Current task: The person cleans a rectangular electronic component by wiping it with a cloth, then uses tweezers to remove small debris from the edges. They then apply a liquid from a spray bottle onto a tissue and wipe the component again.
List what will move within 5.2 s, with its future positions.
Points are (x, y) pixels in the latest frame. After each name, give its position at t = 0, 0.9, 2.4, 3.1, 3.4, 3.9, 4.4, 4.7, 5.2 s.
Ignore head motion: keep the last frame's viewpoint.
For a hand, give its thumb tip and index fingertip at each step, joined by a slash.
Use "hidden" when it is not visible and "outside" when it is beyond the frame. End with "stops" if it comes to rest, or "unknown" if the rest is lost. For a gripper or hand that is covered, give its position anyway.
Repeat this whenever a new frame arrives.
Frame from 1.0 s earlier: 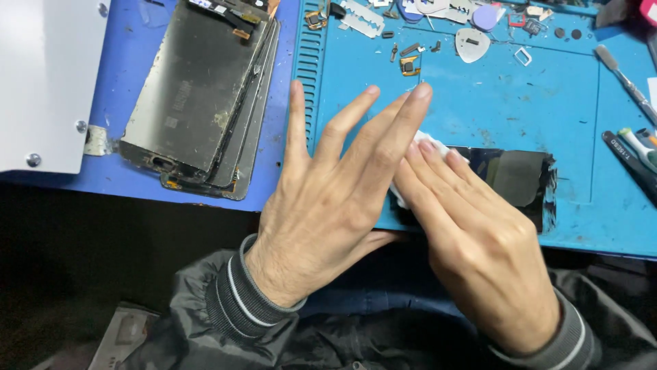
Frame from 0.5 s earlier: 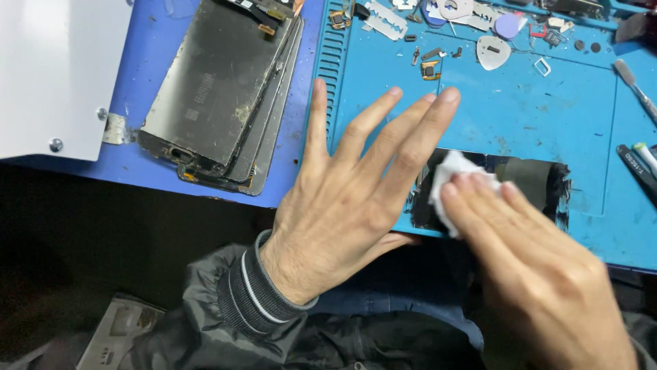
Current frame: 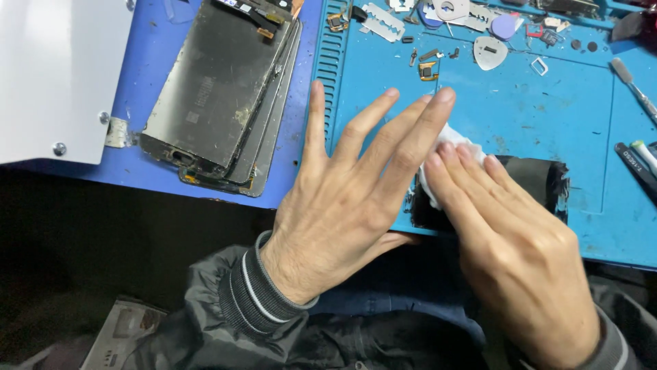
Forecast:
crumpled white wiping cloth: (448, 154) (457, 157) (484, 188) (457, 183) (439, 195) (472, 180) (466, 191) (481, 191) (498, 191)
left hand: (416, 253)/(437, 114) (422, 250)/(441, 116) (417, 252)/(445, 121) (417, 249)/(448, 126) (441, 251)/(447, 127) (414, 253)/(450, 129) (413, 249)/(451, 128) (409, 249)/(450, 127) (436, 249)/(459, 127)
right hand: (450, 212)/(435, 152) (456, 217)/(442, 160) (490, 251)/(470, 192) (460, 252)/(445, 199) (451, 254)/(435, 204) (472, 244)/(452, 193) (479, 252)/(449, 204) (488, 251)/(461, 201) (490, 252)/(489, 196)

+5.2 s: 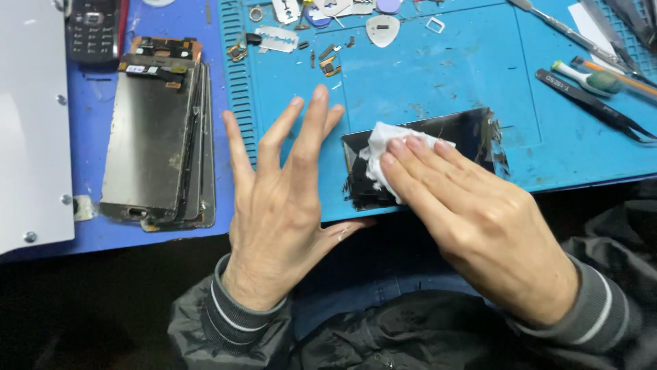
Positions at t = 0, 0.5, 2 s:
crumpled white wiping cloth: (394, 151) (421, 173) (494, 108)
left hand: (381, 221)/(333, 109) (381, 225)/(330, 105) (387, 218)/(324, 96)
right hand: (411, 207)/(387, 158) (442, 215)/(419, 165) (492, 168)/(488, 112)

